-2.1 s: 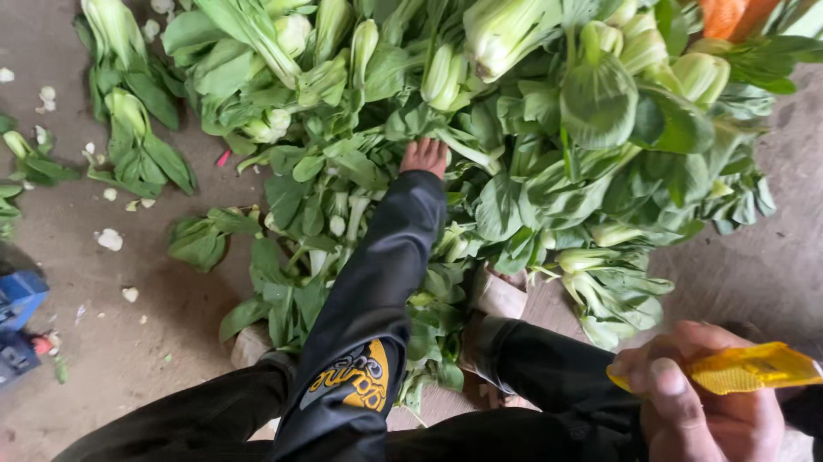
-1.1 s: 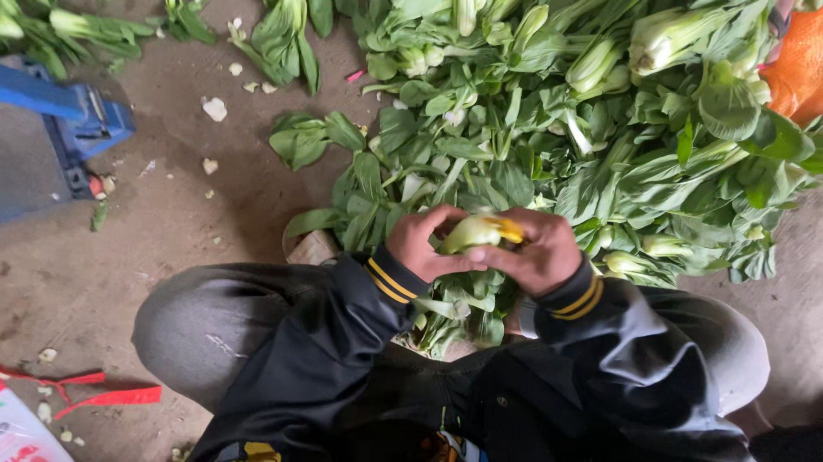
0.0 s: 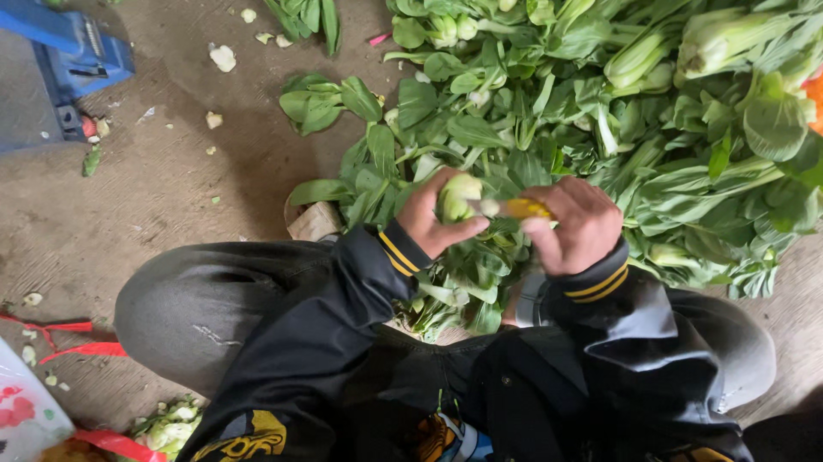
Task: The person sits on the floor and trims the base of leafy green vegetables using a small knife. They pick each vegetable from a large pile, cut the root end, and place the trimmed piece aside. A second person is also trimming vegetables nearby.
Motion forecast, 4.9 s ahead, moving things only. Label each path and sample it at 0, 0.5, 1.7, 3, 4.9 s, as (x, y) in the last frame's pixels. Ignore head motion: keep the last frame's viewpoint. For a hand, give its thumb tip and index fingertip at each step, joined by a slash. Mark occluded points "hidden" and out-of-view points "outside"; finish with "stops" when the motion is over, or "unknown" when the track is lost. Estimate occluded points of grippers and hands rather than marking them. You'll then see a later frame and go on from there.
yellow utility knife: (517, 208) (498, 231) (525, 215) (582, 140) (657, 247)
slender bok choy: (460, 199) (467, 218) (473, 217) hidden hidden
plump bok choy: (638, 59) (638, 59) (638, 59) (638, 59) (595, 27)
left hand: (484, 225)/(472, 185) (481, 242)/(478, 212) (479, 244)/(477, 201) (466, 219)/(465, 206) (585, 52)/outside
right hand: (517, 217)/(525, 190) (493, 246)/(517, 208) (536, 207)/(517, 219) (558, 159)/(568, 162) (622, 245)/(621, 232)

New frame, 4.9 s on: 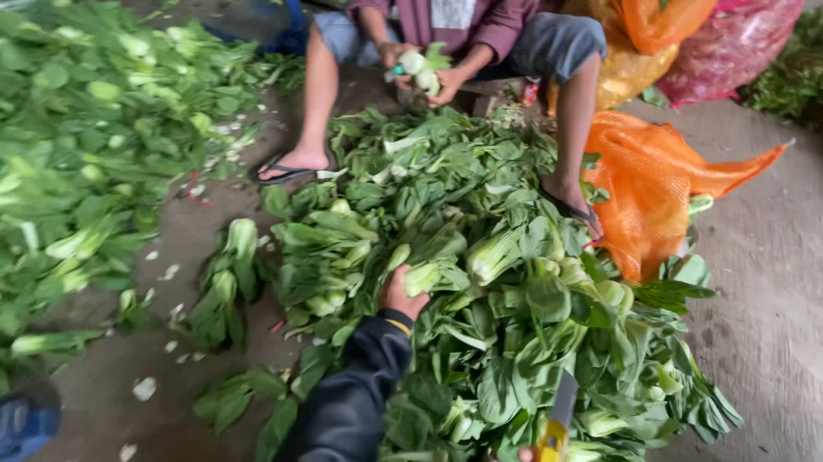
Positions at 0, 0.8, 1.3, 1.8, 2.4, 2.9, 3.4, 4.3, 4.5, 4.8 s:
yellow utility knife: (557, 430) (357, 357) (370, 348) (375, 371) (374, 409) (396, 415) outside (369, 451) (385, 425) (375, 453)
plump bok choy: (424, 276) (275, 438) (317, 444) (289, 430) (318, 451) outside (296, 459) outside outside outside
left hand: (430, 290)/(410, 260) (343, 455)/(300, 384) (339, 418)/(353, 396) (322, 435)/(323, 399) outside/(340, 407) outside/(340, 435) outside/(340, 441) outside outside/(352, 459) outside/(336, 448)
right hand: (526, 441)/(522, 427) (326, 419)/(338, 383) (360, 412)/(362, 381) (353, 437)/(361, 382) (364, 455)/(373, 419) outside/(390, 419) outside/(362, 445) (362, 460)/(368, 431) (382, 431)/(394, 414) outside/(374, 446)

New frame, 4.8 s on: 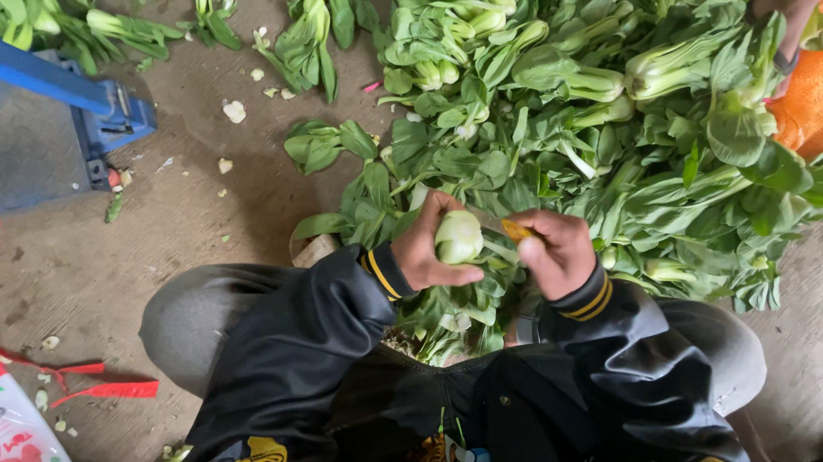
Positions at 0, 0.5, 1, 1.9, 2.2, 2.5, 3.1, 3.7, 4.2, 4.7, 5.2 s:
yellow utility knife: (511, 228) (520, 220) (498, 239) (514, 218) (538, 186) (543, 168) (686, 201) (781, 315) (734, 276) (505, 227) (477, 237)
plump bok choy: (458, 237) (469, 233) (452, 204) (456, 245) (457, 226) (402, 148) hidden hidden hidden hidden hidden
pale-stemmed bok choy: (585, 82) (585, 82) (585, 82) (585, 82) (585, 82) (585, 82) (585, 82) (585, 82) (580, 92) (461, 183) (447, 211)
left hand: (476, 274)/(461, 213) (480, 261)/(480, 208) (457, 230)/(452, 167) (466, 277)/(474, 252) (481, 248)/(472, 226) (361, 99)/(372, 104) (392, 115)/(383, 119) (506, 141)/(501, 107) (572, 123)/(563, 89) (481, 226)/(474, 177) (474, 255)/(462, 212)
right hand: (516, 248)/(504, 222) (488, 246)/(508, 223) (499, 254)/(516, 228) (515, 227)/(522, 211) (550, 190)/(559, 191) (556, 179)/(570, 174) (707, 218)/(688, 225) (809, 332)/(785, 318) (759, 291)/(742, 276) (517, 245)/(533, 217) (487, 253)/(504, 223)

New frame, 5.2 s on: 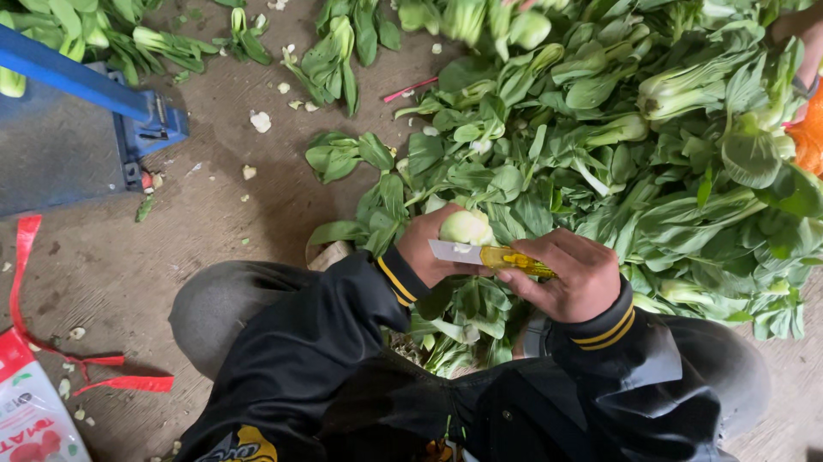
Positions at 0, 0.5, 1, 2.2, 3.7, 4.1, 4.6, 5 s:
yellow utility knife: (492, 257) (496, 263) (509, 256) (552, 222) (653, 186) outside outside outside
pale-stemmed bok choy: (465, 231) (467, 237) (465, 241) (499, 257) hidden hidden hidden hidden
large leafy bok choy: (617, 130) (617, 130) (617, 130) (617, 130) (617, 130) (617, 130) (617, 130) (596, 142)
left hand: (489, 273)/(478, 231) (489, 283)/(478, 233) (491, 281)/(481, 238) (488, 279)/(506, 234) (423, 138)/(407, 121) (481, 271)/(493, 257) (597, 172)/(598, 125) (588, 161)/(584, 126)
right hand: (501, 272)/(520, 244) (509, 276)/(524, 248) (522, 271)/(538, 245) (534, 237)/(565, 208) (611, 199)/(639, 167) (783, 305)/outside outside (817, 369)/outside

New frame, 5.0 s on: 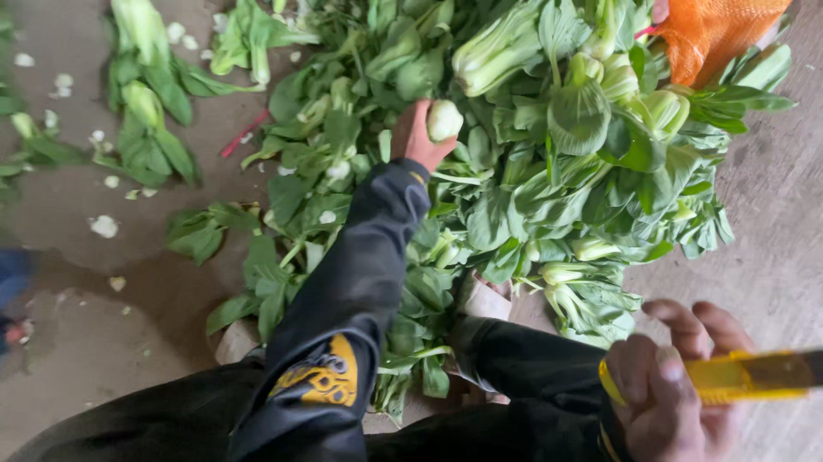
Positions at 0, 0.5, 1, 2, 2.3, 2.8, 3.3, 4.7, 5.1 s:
yellow utility knife: (727, 377) (475, 249) (376, 232) (391, 254) (333, 297) (317, 311) (383, 271) (433, 232) (449, 200)
large leafy bok choy: (442, 121) (248, 212) (253, 323) (247, 337) (246, 308) (241, 330) (234, 403) (356, 268) outside
left hand: (456, 134)/(435, 99) (190, 151)/(227, 137) (289, 273)/(307, 225) (269, 301)/(298, 241) (277, 291)/(289, 233) (291, 326)/(305, 276) (281, 397)/(318, 329) (384, 253)/(389, 230) outside
right hand: (670, 361)/(713, 309) (430, 266)/(448, 227) (341, 278)/(351, 238) (361, 302)/(373, 278) (330, 317)/(351, 282) (311, 331)/(339, 291) (379, 283)/(406, 264) (443, 236)/(422, 231) (464, 205)/(438, 208)

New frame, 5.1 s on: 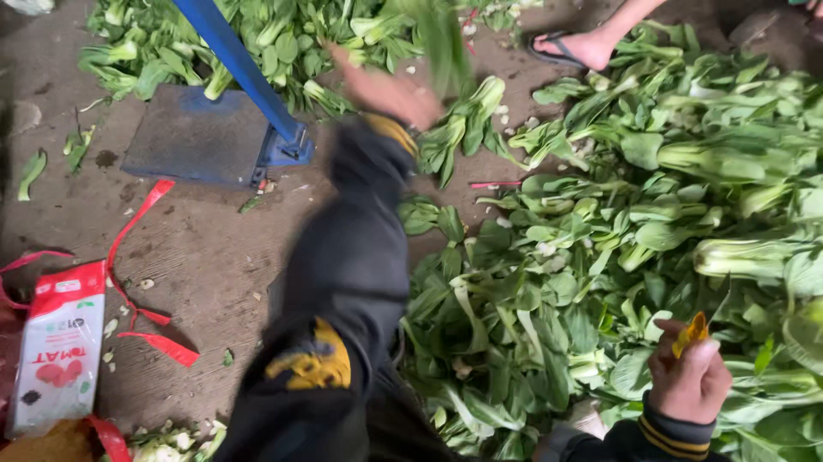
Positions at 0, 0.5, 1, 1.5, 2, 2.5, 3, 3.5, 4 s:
yellow utility knife: (691, 335) outside outside outside (580, 328) (595, 343) (598, 328) (610, 320) (614, 334)
small thin bok choy: hidden hidden hidden (510, 243) (538, 245) (519, 290) (514, 297) (560, 300) (530, 319)
left hand: (346, 63)/(401, 62) (528, 264)/(511, 263) (579, 325)/(589, 288) (508, 276)/(507, 266) (522, 277)/(539, 279) (535, 321)/(546, 309) (534, 320)/(542, 314) (548, 335)/(526, 284) (543, 335)/(547, 323)
right hand: (714, 345)/(663, 335) outside outside outside (593, 344)/(587, 327) (544, 346)/(558, 325) (563, 325)/(565, 333) (579, 329)/(575, 341) (587, 336)/(603, 332)

